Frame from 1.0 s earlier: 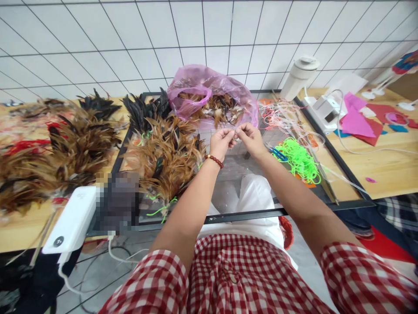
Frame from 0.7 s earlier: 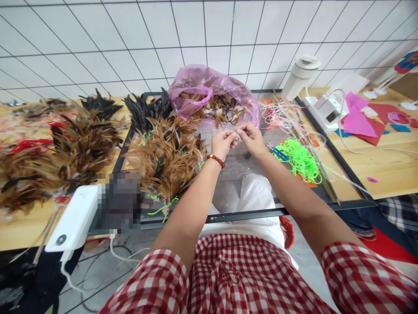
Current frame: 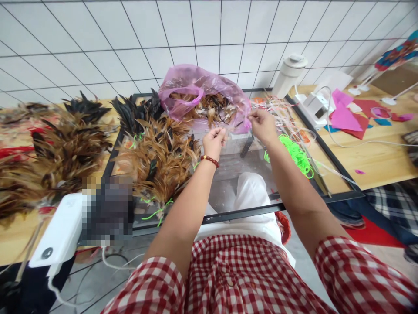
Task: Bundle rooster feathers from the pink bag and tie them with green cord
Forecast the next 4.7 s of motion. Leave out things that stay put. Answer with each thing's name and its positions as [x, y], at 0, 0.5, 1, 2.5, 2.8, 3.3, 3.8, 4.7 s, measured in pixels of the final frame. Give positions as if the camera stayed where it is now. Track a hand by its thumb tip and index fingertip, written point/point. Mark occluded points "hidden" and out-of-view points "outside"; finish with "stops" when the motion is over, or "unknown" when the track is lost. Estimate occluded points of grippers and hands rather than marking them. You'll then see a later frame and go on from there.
small thin brown feather: [225, 132] [222, 130] [227, 130] [231, 128] [230, 132] [241, 122] [236, 126] [225, 130]
left hand: [227, 128]/[225, 131] [227, 126]/[222, 130] [229, 129]/[226, 131] [230, 129]/[227, 130] [234, 133]/[231, 134] [225, 133]/[224, 135] [224, 131]/[224, 134] [228, 132]/[226, 135]
right hand: [247, 119]/[243, 121] [254, 132]/[251, 134] [227, 133]/[230, 135] [233, 123]/[237, 128] [225, 128]/[229, 133] [243, 115]/[244, 124] [239, 127]/[235, 128] [228, 131]/[223, 125]

